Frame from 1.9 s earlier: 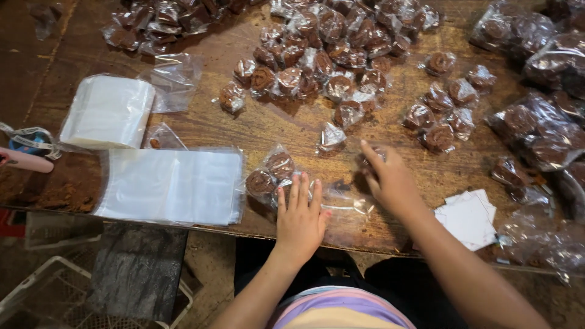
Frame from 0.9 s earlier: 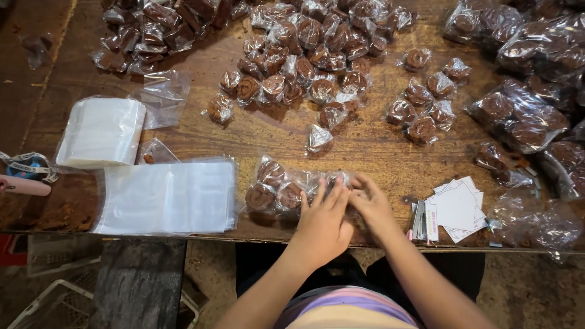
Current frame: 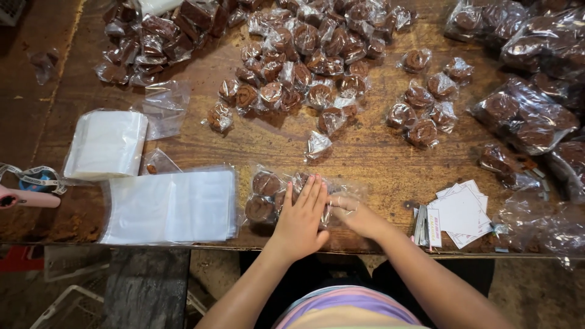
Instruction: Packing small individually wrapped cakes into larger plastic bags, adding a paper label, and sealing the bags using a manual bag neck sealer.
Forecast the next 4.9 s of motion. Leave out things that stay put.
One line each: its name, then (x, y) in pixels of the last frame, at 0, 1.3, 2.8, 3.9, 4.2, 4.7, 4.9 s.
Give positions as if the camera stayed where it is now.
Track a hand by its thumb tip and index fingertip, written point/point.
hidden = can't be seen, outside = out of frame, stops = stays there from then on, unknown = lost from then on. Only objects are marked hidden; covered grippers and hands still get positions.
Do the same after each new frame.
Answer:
clear plastic bag for cakes: (300, 199) (298, 204) (290, 197) (300, 196) (307, 194) (329, 227) (337, 235)
white paper label: (434, 227) (434, 235) (345, 194) (314, 195) (310, 193) hidden hidden
left hand: (322, 233)/(325, 187) (317, 217)/(309, 181) (334, 215)/(322, 188) (313, 228)/(333, 190) (327, 212)/(331, 196) (302, 200)/(312, 191) (337, 206)/(338, 204)
right hand: (331, 208)/(322, 202) (416, 204)/(416, 203) (364, 195)/(364, 191) (343, 199)/(332, 192) (356, 214)/(357, 214) (352, 221)/(354, 183) (341, 229)/(337, 226)

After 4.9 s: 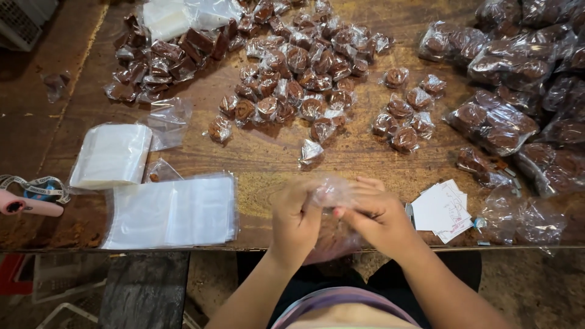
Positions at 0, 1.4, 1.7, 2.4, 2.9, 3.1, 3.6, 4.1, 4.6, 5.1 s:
clear plastic bag for cakes: (331, 218) (337, 222) (338, 227) (348, 218) (337, 213) (338, 211) (335, 208) (337, 206) (330, 214) (349, 200)
small pink and metal stapler: (409, 215) (409, 215) (409, 215) (404, 207) (360, 219) (365, 204) (360, 205) (367, 211) (402, 172) (410, 199)
left hand: (329, 189)/(330, 188) (342, 225)/(329, 225) (332, 224)/(330, 211) (338, 227)/(340, 217) (339, 220)/(334, 215) (345, 223)/(341, 218) (340, 219)/(338, 220) (338, 216)/(336, 217) (334, 217)/(298, 184) (320, 201)/(314, 187)
right hand: (334, 214)/(331, 211) (345, 229)/(339, 222) (354, 213)/(353, 225) (403, 206)/(407, 207) (351, 215)/(347, 218) (348, 194)/(357, 213) (336, 198)/(352, 216) (345, 205)/(351, 216) (388, 158)/(387, 167) (369, 189)/(366, 173)

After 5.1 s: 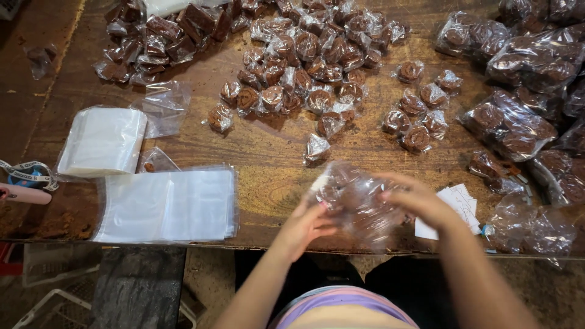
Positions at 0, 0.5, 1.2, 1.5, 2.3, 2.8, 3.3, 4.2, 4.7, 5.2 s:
clear plastic bag for cakes: hidden (166, 207) (166, 207) (166, 207) (166, 207) (169, 210) (280, 204) (284, 209) stops
small pink and metal stapler: (421, 206) (430, 234) stops
wrapped chocolate cake: (316, 149) (316, 149) (316, 149) (327, 175) (334, 235) (344, 227) (304, 209) hidden hidden hidden
handful of wrapped chocolate cakes: (297, 87) (297, 87) (295, 83) (316, 125) (360, 151) stops
wrapped chocolate cake: hidden hidden hidden hidden (318, 208) (318, 208) (318, 208) (340, 211) (318, 210) (302, 201)
left hand: (326, 203)/(319, 186) (220, 200)/(214, 201) (213, 205)/(213, 207) (219, 201)/(217, 204) (211, 205)/(214, 205) (227, 212)/(226, 194) (307, 240)/(316, 201) (302, 231)/(308, 200) (306, 234)/(312, 194) (310, 234)/(315, 190)
right hand: (380, 193)/(375, 174) (551, 45)/(546, 40) (259, 77)/(262, 60) (285, 123)/(282, 115) (327, 244)/(337, 232) (342, 241)/(332, 219) (306, 220)/(298, 201) (352, 232)/(346, 211) (314, 209)/(315, 193) (321, 201)/(328, 205)

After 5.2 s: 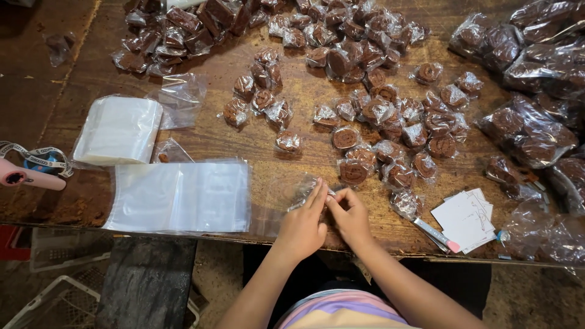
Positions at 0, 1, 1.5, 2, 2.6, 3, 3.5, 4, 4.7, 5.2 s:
clear plastic bag for cakes: (292, 203) (293, 193) (293, 195) (303, 202) (329, 213) (336, 221) (337, 223) (331, 215) (315, 205) (303, 194)
wrapped chocolate cake: (405, 203) (406, 198) (390, 227) (324, 203) (322, 192) hidden hidden hidden hidden hidden
wrapped chocolate cake: (353, 171) (353, 171) (353, 171) (353, 171) (353, 171) (353, 171) (353, 171) (353, 171) (356, 162) (367, 180)
left hand: (319, 229)/(326, 185) (320, 204)/(336, 182) (312, 229)/(323, 209) (327, 234)/(341, 201) (322, 200)/(314, 173) (334, 212)/(329, 182) (334, 210)/(329, 181) (332, 222)/(337, 187) (310, 209)/(310, 175) (337, 209)/(324, 214)
right hand: (329, 198)/(336, 202) (420, 204)/(414, 187) (381, 237)/(380, 220) (329, 205)/(321, 198) (322, 209)/(329, 186) (331, 237)/(338, 200) (332, 239)/(342, 238) (363, 268)/(343, 240) (343, 202)/(340, 186) (366, 193)/(357, 171)

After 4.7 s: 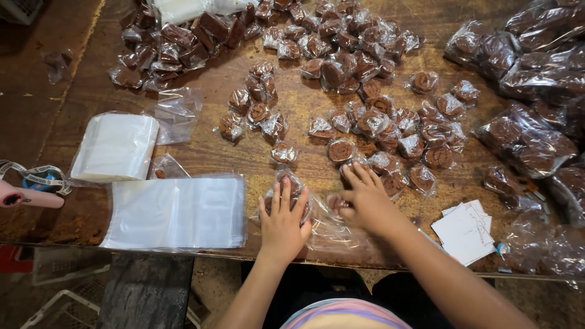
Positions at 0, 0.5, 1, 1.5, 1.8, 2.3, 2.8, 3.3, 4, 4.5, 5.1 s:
clear plastic bag for cakes: (313, 218) (300, 207) (293, 206) (295, 202) (295, 204) (309, 206) (317, 208) (318, 210) (306, 203) (308, 201) (311, 199)
wrapped chocolate cake: (352, 175) (364, 193) (377, 243) (345, 212) (314, 211) (311, 216) hidden hidden hidden hidden hidden
wrapped chocolate cake: hidden hidden (397, 195) (397, 195) (397, 195) (397, 195) (396, 195) (412, 180) (358, 223) (339, 197) (324, 194)
left hand: (306, 222)/(306, 188) (333, 223)/(321, 228) (324, 234)/(334, 212) (332, 236)/(340, 206) (340, 248)/(356, 213) (288, 221)/(294, 184) (324, 220)/(293, 169) (324, 220)/(293, 171) (334, 235)/(343, 195) (357, 243)/(366, 203) (314, 231)/(323, 189)
right hand: (339, 215)/(336, 199) (362, 205)/(353, 183) (372, 233)/(345, 228) (345, 212)/(336, 204) (324, 223)/(319, 198) (323, 224)/(319, 211) (380, 196)/(384, 195) (416, 182)/(422, 167) (355, 210)/(353, 217) (346, 206)/(351, 189) (336, 201)/(339, 192)

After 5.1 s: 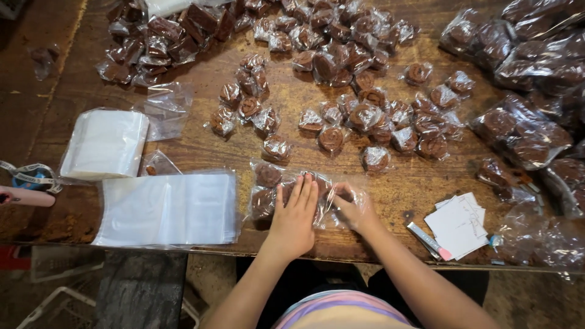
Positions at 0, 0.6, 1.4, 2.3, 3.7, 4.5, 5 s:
clear plastic bag for cakes: (303, 196) (305, 196) (307, 195) (302, 199) (305, 199) (353, 216) (354, 223)
white paper label: hidden (458, 227) (453, 216) (364, 215) (292, 200) hidden hidden
left hand: (306, 228)/(315, 185) (317, 222)/(320, 186) (327, 219)/(320, 182) (309, 198)/(301, 174) (329, 230)/(323, 200) (348, 219)/(333, 224) (367, 246)/(359, 213)
right hand: (329, 197)/(332, 188) (329, 222)/(318, 215) (450, 226)/(447, 219) (383, 212)/(382, 203) (347, 232)/(345, 232) (373, 216)/(368, 212) (359, 246)/(353, 241)

